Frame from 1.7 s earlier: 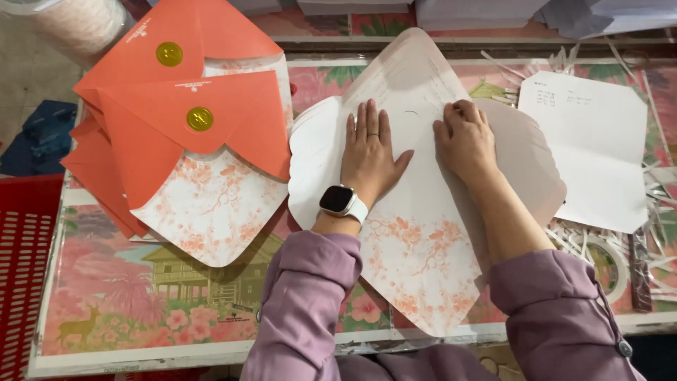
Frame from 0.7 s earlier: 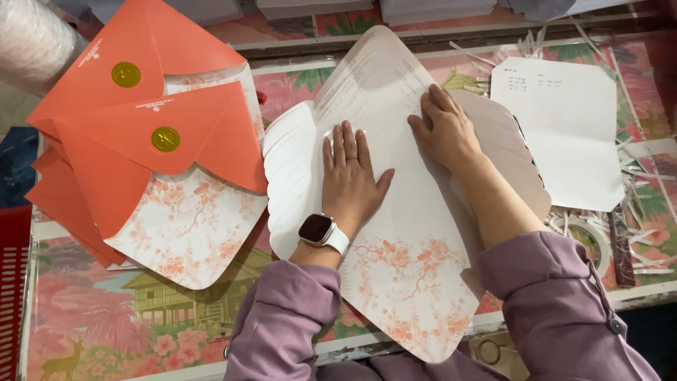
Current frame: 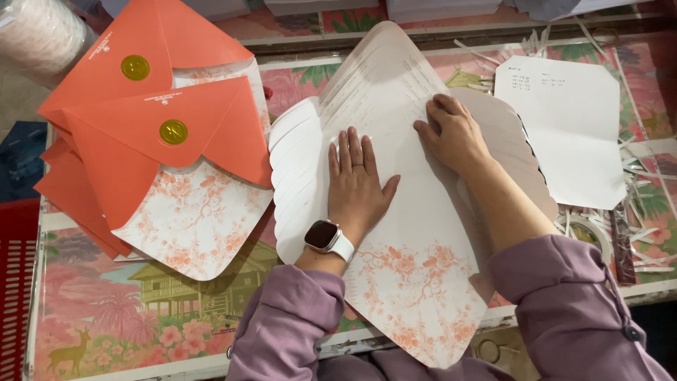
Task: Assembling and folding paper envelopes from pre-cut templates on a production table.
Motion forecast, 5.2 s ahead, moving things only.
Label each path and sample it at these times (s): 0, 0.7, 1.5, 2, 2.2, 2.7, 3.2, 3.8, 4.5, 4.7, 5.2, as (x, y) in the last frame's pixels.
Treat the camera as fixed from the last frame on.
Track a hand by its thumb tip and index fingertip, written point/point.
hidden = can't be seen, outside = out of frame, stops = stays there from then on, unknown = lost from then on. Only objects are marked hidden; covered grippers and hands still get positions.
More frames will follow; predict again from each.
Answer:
stack of white floral envelope templates: (407, 196) (400, 199) (399, 195) (399, 202) (399, 203) (388, 201) (384, 199) (381, 194) (415, 147) (410, 146) (410, 165)
left hand: (399, 176)/(365, 139) (399, 176)/(364, 142) (403, 185)/(369, 146) (402, 183)/(383, 147) (395, 182)/(383, 150) (392, 181)/(385, 150) (389, 182)/(388, 156) (390, 184)/(399, 164) (384, 163)/(394, 143) (379, 161)/(388, 144) (401, 188)/(397, 155)
right hand: (417, 123)/(428, 102) (409, 104)/(423, 84) (415, 111)/(429, 90) (414, 112)/(430, 88) (416, 111)/(430, 90) (417, 113)/(427, 88) (422, 112)/(432, 88) (421, 109)/(430, 87) (455, 55)/(443, 45) (432, 45)/(452, 65) (402, 98)/(398, 71)

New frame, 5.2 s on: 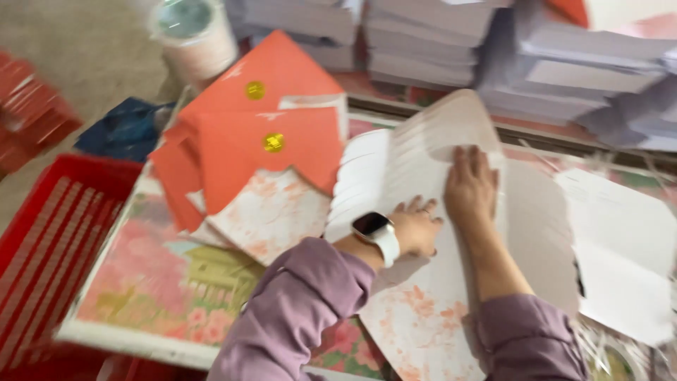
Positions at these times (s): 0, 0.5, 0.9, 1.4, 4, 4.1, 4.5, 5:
stack of white floral envelope templates: (450, 235) (441, 239) (438, 239) (420, 237) (431, 234) (433, 237) (438, 246) (430, 238)
left hand: (436, 253)/(439, 222) (455, 172)/(441, 143) (451, 172)/(438, 143) (455, 178)/(440, 143) (449, 185)/(438, 149) (449, 184)/(440, 148) (453, 187)/(436, 152) (455, 183)/(435, 153)
right hand: (458, 173)/(461, 150) (468, 163)/(475, 145) (473, 158)/(480, 146) (469, 156)/(479, 143) unknown

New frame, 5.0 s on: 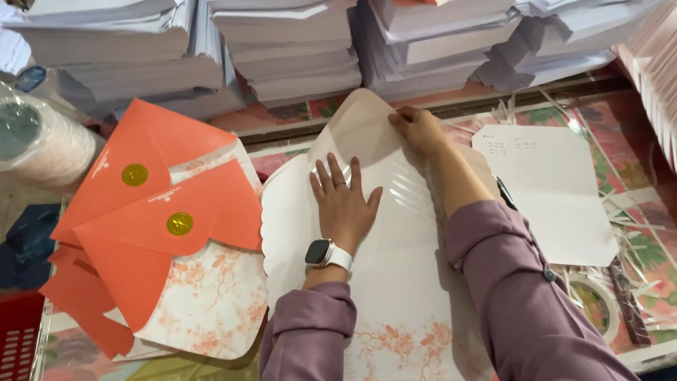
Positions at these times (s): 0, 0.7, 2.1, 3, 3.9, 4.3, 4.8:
stack of white floral envelope templates: (383, 243) (390, 249) (392, 258) (392, 263) (392, 267) stops
left hand: (383, 186)/(354, 162) (387, 193)/(357, 167) (387, 213)/(358, 185) (387, 224)/(358, 195) (390, 235)/(361, 206) (393, 244)/(362, 213) (394, 254)/(363, 222)
right hand: (389, 116)/(394, 114) (395, 148)/(398, 136) (394, 155)/(400, 140) (390, 146)/(398, 129) (388, 142)/(397, 129) (386, 144)/(400, 126) (385, 147)/(398, 130)

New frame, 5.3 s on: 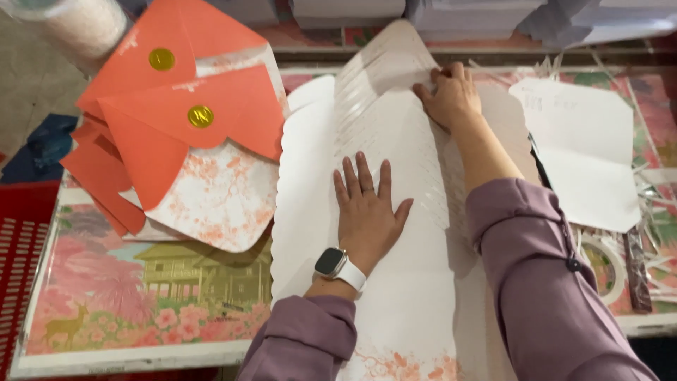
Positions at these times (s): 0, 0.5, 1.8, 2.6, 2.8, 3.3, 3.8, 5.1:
stack of white floral envelope templates: (400, 217) (406, 218) (395, 194) (387, 205) (400, 208) (397, 226) (399, 223) (395, 207)
dark utility knife: (638, 271) (638, 271) (638, 271) (638, 271) (638, 271) (658, 239) hidden hidden
left hand: (411, 197)/(385, 158) (411, 204)/(386, 164) (401, 182)/(374, 143) (407, 196)/(382, 155) (407, 198)/(382, 158) (410, 217)/(403, 218) (420, 314)/(422, 277) (402, 269)/(396, 268)
right hand: (415, 83)/(436, 71) (509, 67)/(511, 53) (424, 12)/(428, 33) (442, 75)/(441, 51) (676, 139)/outside (660, 266)/(676, 263) (622, 196)/(620, 183) (395, 136)/(387, 112)

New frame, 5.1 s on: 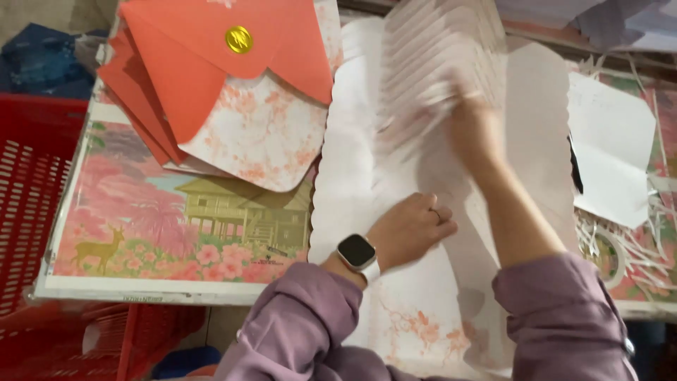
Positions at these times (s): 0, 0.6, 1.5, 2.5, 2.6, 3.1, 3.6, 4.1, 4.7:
bunch of white tape backing strips: (436, 97) (393, 87) (405, 35) (472, 244) (471, 219) (530, 120) (475, 112) (586, 38) (484, 52)
left hand: (441, 234)/(439, 232) (451, 232)/(454, 187) (448, 228)/(450, 186) (447, 223)/(453, 181) (446, 225)/(445, 184) (445, 224)/(449, 182) stops
right hand: (455, 106)/(451, 81) (411, 88)/(399, 64) (415, 50)/(403, 22) (472, 259)/(481, 220) (473, 234)/(478, 200) (543, 148)/(552, 104) (483, 130)/(489, 101) (583, 57)/(596, 27) (481, 74)/(493, 43)

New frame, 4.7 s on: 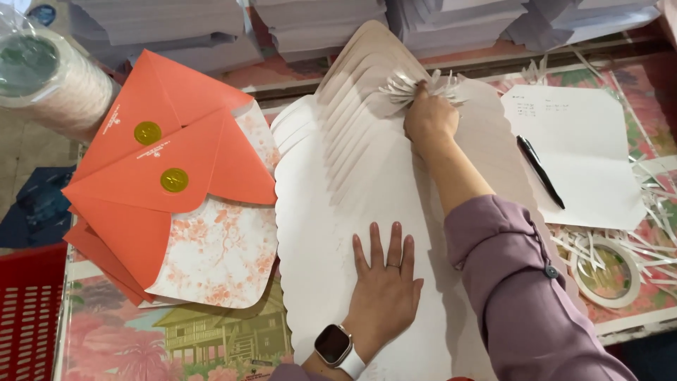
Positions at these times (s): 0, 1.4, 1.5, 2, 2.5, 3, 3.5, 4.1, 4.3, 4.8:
stack of white floral envelope templates: (407, 222) (407, 222) (407, 222) (407, 222) (407, 222) (410, 250) (423, 246) (412, 260) (406, 253) (396, 244)
dark utility knife: hidden hidden hidden (618, 205) outside stops
bunch of white tape backing strips: (421, 89) (643, 190) stops
left hand: (422, 281)/(410, 237) (424, 282)/(411, 243) (425, 282)/(413, 244) (424, 282)/(412, 246) (381, 245)/(365, 212) (364, 336)/(373, 315) (351, 345)/(357, 345) (355, 366)/(355, 335) (351, 358)/(364, 339) (336, 351)/(342, 333)
right hand: (421, 114)/(425, 80) outside (634, 245)/(654, 248) (611, 209)/(607, 188) (432, 355)/(415, 322) (511, 303)/(506, 293) (518, 293)/(509, 284) (508, 314)/(503, 305) (513, 313)/(509, 295) (534, 333)/(532, 319)

